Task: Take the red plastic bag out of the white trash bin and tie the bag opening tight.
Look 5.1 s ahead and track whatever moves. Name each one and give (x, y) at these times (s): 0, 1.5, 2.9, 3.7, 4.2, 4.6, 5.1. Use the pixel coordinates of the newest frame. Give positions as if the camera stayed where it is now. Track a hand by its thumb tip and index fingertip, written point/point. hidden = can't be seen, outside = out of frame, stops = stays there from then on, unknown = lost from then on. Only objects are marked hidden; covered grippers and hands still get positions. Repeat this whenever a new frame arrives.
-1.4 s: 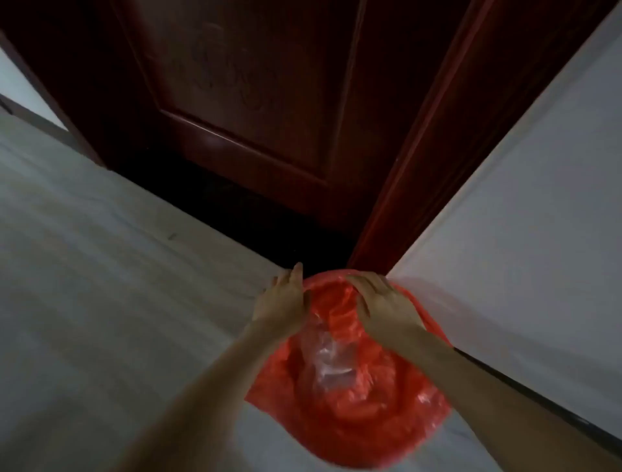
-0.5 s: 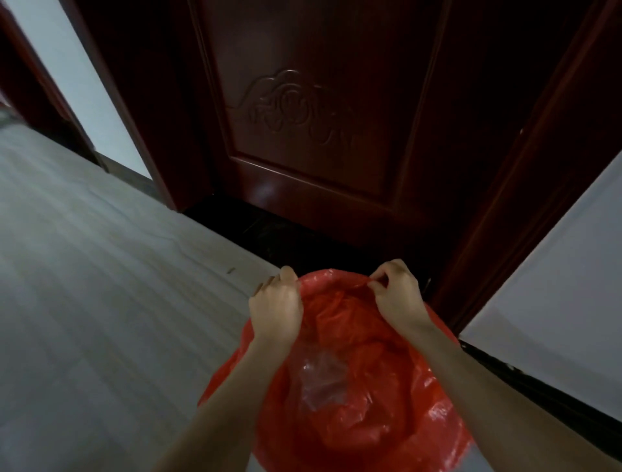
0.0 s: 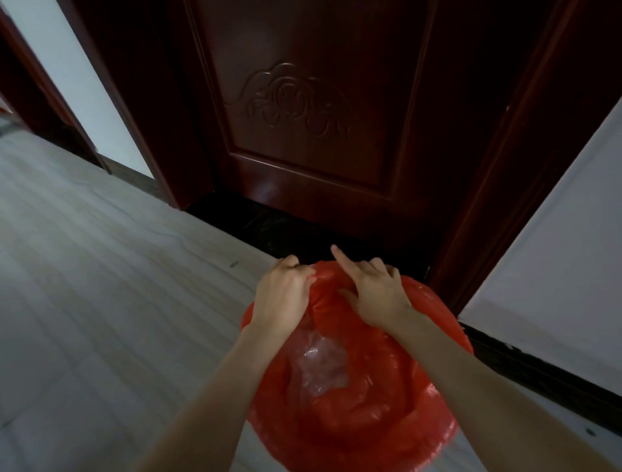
red plastic bag: (352, 370) (356, 363) (375, 357) (370, 354) (357, 357) (393, 294) hidden
left hand: (314, 273)/(314, 263) (267, 313)/(270, 306) (266, 336)/(283, 308) (299, 306)/(308, 296) (282, 264)/(294, 253) (300, 144)/(308, 127) unknown
right hand: (339, 286)/(334, 244) (436, 315)/(442, 294) (511, 311)/(473, 279) (430, 292)/(418, 288) (453, 256)/(432, 217) (547, 114)/(552, 57) unknown

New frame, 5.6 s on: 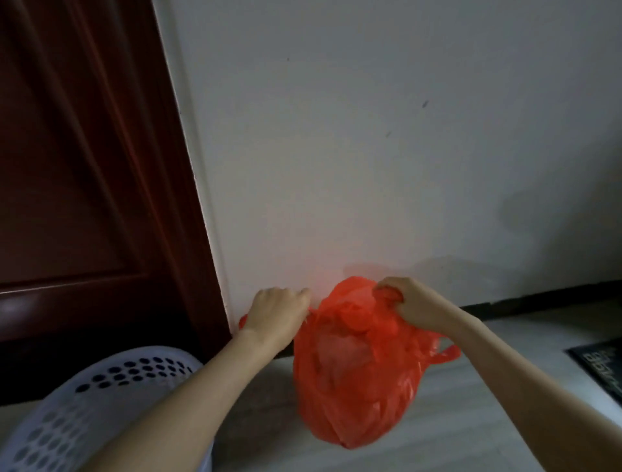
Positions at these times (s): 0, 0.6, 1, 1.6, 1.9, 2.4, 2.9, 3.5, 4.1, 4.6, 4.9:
red plastic bag: (362, 362) (393, 360) (374, 381) (370, 386) (364, 384) (359, 399) (365, 400) (344, 405) (377, 433) (374, 436) (379, 451)
left hand: (310, 304)/(304, 295) (340, 281)/(329, 285) (369, 307)/(343, 270) (330, 330)/(336, 333) (297, 326)/(301, 323) (313, 359)/(317, 341) (310, 345)/(313, 340) (297, 327)/(306, 339) (325, 350)/(334, 357) (327, 337)/(338, 347) (332, 349)/(350, 359)
right hand: (398, 301)/(375, 293) (402, 257)/(384, 235) (427, 264)/(438, 246) (405, 318)/(401, 327) (434, 308)/(420, 306) (391, 354)/(393, 350) (420, 332)/(417, 336) (381, 364)/(376, 361) (379, 337)/(380, 347) (377, 342)/(372, 351) (378, 352)/(387, 355)

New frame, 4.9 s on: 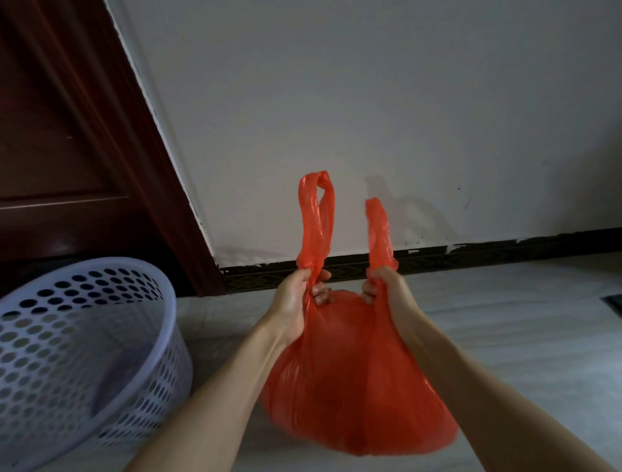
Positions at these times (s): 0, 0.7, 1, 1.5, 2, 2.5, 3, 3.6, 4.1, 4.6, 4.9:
red plastic bag: (354, 375) (351, 376) (353, 377) (347, 382) (343, 364) (342, 381) (354, 381) (360, 355) (355, 353) (354, 358) (340, 361)
left hand: (310, 268)/(329, 277) (306, 280)/(321, 284) (306, 286)/(315, 288) (330, 302)/(333, 304) (327, 299)/(333, 289) (321, 303)/(332, 289) (340, 287)/(348, 286) (287, 311)/(296, 308) (278, 298)/(299, 291) (335, 289)/(346, 299) (352, 308)/(335, 293)
right hand: (366, 274)/(374, 276) (363, 282)/(353, 280) (364, 285)/(362, 289) (343, 293)/(342, 298) (350, 288)/(336, 283) (353, 304)/(357, 307) (355, 298)/(346, 298) (406, 304)/(403, 299) (405, 305)/(395, 295) (402, 311)/(392, 302) (390, 306)/(384, 291)

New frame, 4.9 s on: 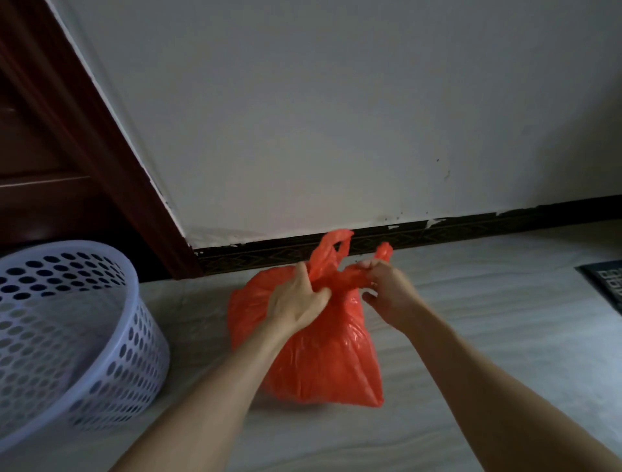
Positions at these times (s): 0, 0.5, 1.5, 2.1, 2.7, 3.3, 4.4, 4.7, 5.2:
red plastic bag: (314, 339) (308, 344) (301, 289) (290, 348) (274, 338) (281, 309) (292, 333) (289, 336) (283, 346)
left hand: (326, 286)/(310, 271) (318, 279)/(316, 296) (285, 278)/(292, 262) (281, 301)/(293, 308) (286, 275)/(277, 280) (262, 270)/(261, 265) (259, 271)/(250, 271) (252, 273)/(245, 278) (242, 292)/(239, 300)
right hand: (365, 282)/(357, 267) (376, 262)/(369, 230) (385, 293)/(368, 298) (314, 294)/(306, 281) (290, 301)/(291, 302) (292, 290)/(296, 288) (294, 289)/(295, 287) (297, 296)/(290, 290) (305, 324)/(294, 328)

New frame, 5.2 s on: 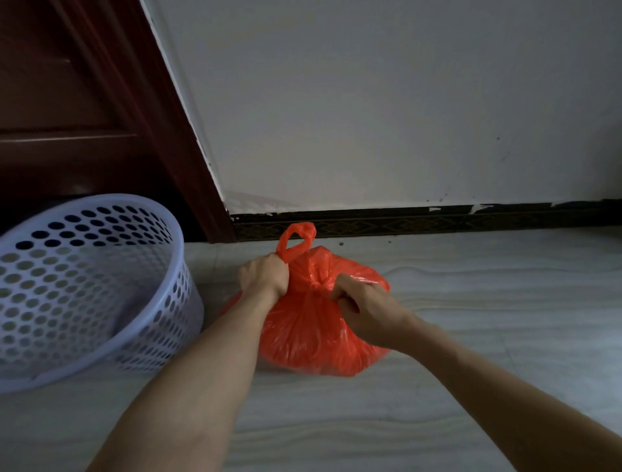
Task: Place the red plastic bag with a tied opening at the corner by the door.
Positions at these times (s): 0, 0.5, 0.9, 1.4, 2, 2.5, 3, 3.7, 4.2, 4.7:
left hand: (278, 260)/(273, 267) (327, 255)/(308, 277) unknown
right hand: (342, 297)/(331, 299) (353, 317)/(361, 339) unknown

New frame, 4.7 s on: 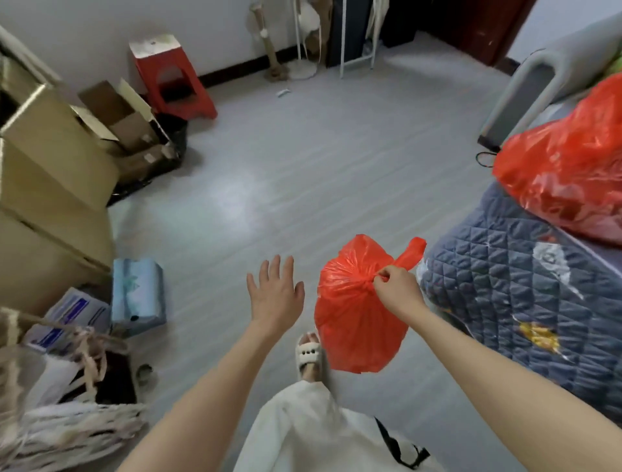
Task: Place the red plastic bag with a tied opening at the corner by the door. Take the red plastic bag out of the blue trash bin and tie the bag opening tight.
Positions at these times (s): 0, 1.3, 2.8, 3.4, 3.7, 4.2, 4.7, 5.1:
red plastic bag: (360, 305) (400, 65) (538, 31) (529, 88) (535, 77) (534, 78) (534, 78) hidden
left hand: (298, 281)/(287, 254) (379, 10)/(377, 8) outside (546, 27)/(560, 14) (547, 22)/(562, 11) (536, 7)/(540, 13) (499, 6)/(504, 16) (456, 26)/(456, 37)
right hand: (377, 279)/(373, 281) (416, 19)/(415, 25) outside/(557, 0) (543, 63)/(541, 66) (547, 50)/(549, 55) (538, 18)/(535, 24) (472, 8)/(471, 17) (425, 27)/(424, 37)

